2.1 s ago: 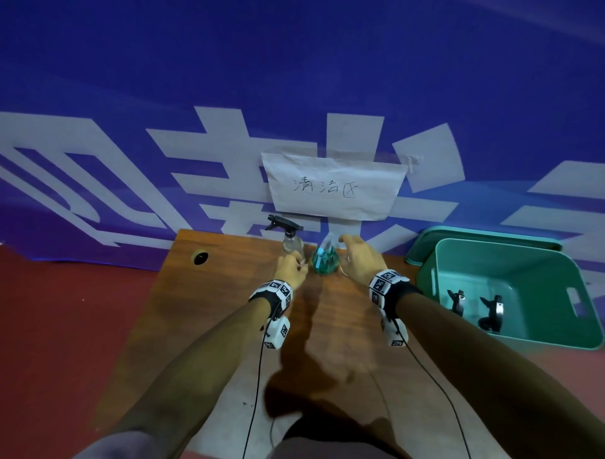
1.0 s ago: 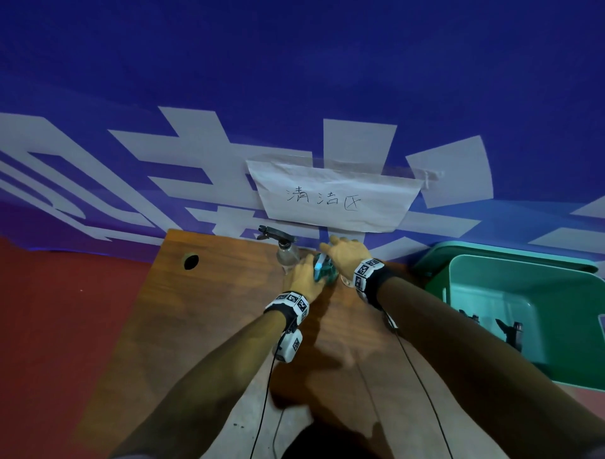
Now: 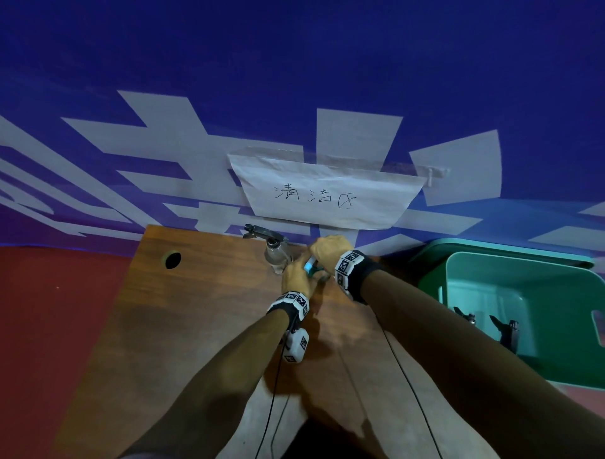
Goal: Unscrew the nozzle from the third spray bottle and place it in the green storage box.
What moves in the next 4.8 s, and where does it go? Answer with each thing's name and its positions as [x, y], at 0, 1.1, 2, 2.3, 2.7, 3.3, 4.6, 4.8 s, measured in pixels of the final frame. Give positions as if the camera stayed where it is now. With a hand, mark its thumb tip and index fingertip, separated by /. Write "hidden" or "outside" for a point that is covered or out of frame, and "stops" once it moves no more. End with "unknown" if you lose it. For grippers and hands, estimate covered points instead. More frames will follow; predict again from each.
left hand: [320, 276]/[315, 253] [322, 274]/[314, 249] [320, 274]/[312, 249] [319, 276]/[315, 253] [317, 276]/[314, 249] [321, 292]/[304, 272] [359, 280]/[352, 268] [355, 288]/[348, 268]
right hand: [323, 259]/[318, 253] [321, 265]/[312, 251] [322, 262]/[316, 250] [324, 263]/[317, 251] [322, 267]/[317, 247] [344, 268]/[348, 252] [383, 279]/[385, 275] [376, 275]/[378, 273]

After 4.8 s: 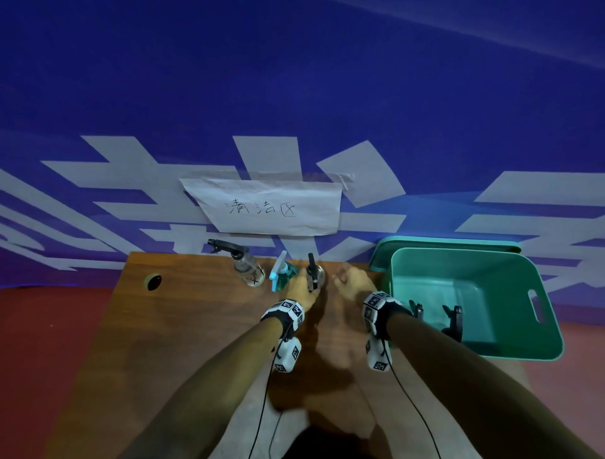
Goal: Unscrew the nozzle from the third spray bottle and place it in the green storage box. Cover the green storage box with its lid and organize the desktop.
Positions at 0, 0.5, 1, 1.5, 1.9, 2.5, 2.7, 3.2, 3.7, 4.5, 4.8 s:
left hand: [319, 291]/[312, 273] [320, 299]/[313, 272] [319, 300]/[312, 275] [312, 281]/[316, 271] [310, 277]/[312, 277] [309, 282]/[308, 283] [308, 281]/[309, 280] [307, 291]/[305, 281] [384, 267]/[375, 251] [403, 239]/[396, 238] [412, 235]/[407, 234]
right hand: [334, 276]/[338, 275] [305, 267]/[315, 267] [311, 266]/[315, 258] [313, 269]/[318, 258] [313, 269]/[317, 258] [312, 271]/[319, 260] [311, 271]/[322, 260] [329, 263]/[338, 278] [443, 264]/[446, 258] [506, 254]/[513, 246] [524, 244]/[525, 242]

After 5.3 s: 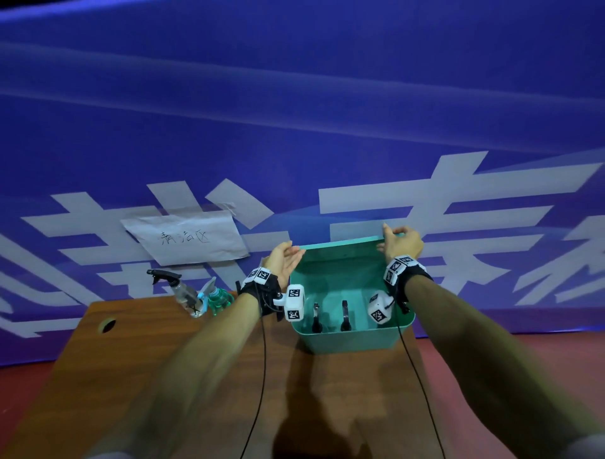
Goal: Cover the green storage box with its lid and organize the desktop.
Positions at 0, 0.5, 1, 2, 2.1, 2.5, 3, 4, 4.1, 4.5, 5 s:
green storage box lid: [342, 249] [342, 266] [351, 289] [347, 290] [348, 291] [350, 287] [349, 287] [347, 291] stops
left hand: [293, 245]/[295, 248] [297, 274]/[295, 276] [305, 314]/[296, 315] [298, 320]/[292, 314] [298, 320]/[292, 313] [299, 317]/[292, 306] [297, 320]/[291, 307] [296, 292]/[289, 295] [296, 285]/[288, 290] [296, 272]/[289, 281] [294, 262]/[296, 263]
right hand: [386, 223]/[388, 234] [398, 266]/[413, 264] [409, 304]/[418, 304] [415, 307]/[414, 309] [415, 309]/[415, 310] [417, 308]/[416, 312] [418, 305]/[415, 312] [403, 285]/[410, 294] [399, 282]/[408, 291] [388, 272]/[399, 283] [381, 253]/[382, 258]

